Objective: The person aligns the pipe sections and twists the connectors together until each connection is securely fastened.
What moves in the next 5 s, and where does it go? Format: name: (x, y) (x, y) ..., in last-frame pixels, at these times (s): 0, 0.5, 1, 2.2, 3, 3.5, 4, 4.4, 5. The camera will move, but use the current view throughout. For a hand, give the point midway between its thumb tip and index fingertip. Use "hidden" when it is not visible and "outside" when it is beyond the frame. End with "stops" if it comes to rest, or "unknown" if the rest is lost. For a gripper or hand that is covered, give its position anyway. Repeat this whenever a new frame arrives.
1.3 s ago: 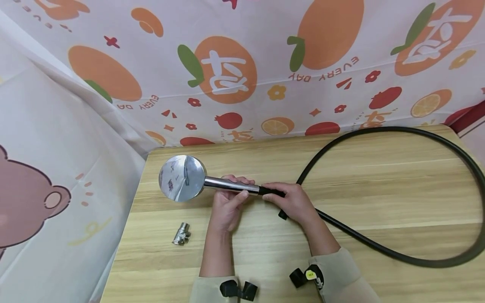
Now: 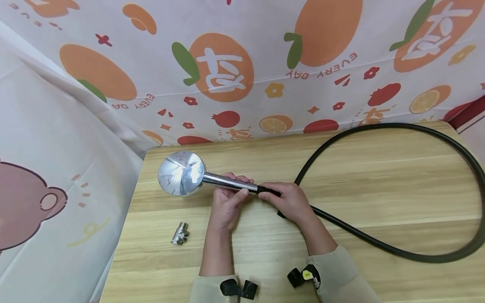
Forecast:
black shower hose: (406, 125) (407, 126) (408, 127) (407, 126) (408, 126) (410, 126) (410, 126) (410, 127) (416, 131)

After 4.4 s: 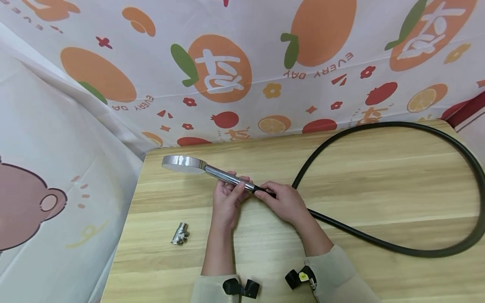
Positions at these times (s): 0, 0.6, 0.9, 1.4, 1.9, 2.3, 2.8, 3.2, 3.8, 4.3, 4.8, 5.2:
chrome shower head: (206, 168) (210, 172) (209, 173) (209, 174) (208, 173) (222, 159) stops
black shower hose: (406, 125) (412, 129) (413, 131) (420, 133) (421, 134) (417, 158) (411, 163) (405, 161) (405, 159) (412, 157) (421, 157) (422, 157)
small chrome valve fitting: (180, 234) (180, 234) (180, 234) (180, 234) (180, 234) (180, 234) (180, 234) (180, 234) (179, 233) (189, 235) (216, 206) (242, 188)
left hand: (226, 178) (228, 180) (231, 185) (229, 183) (230, 186) (234, 180) (233, 184) (189, 194) (162, 229) (178, 237) (205, 205) (224, 183)
right hand: (243, 193) (246, 189) (245, 192) (263, 194) (275, 183) (271, 166) (256, 188) (255, 191) (253, 192) (253, 192) (258, 191) (260, 190)

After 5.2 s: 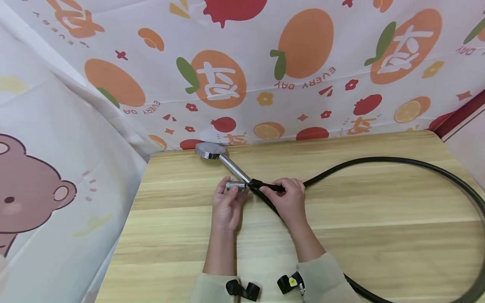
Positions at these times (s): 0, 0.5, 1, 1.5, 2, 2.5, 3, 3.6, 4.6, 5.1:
small chrome valve fitting: (236, 186) (239, 185) (243, 186) stops
left hand: (219, 181) (225, 181) (229, 182) (230, 182) (230, 183) (233, 182) (235, 184) stops

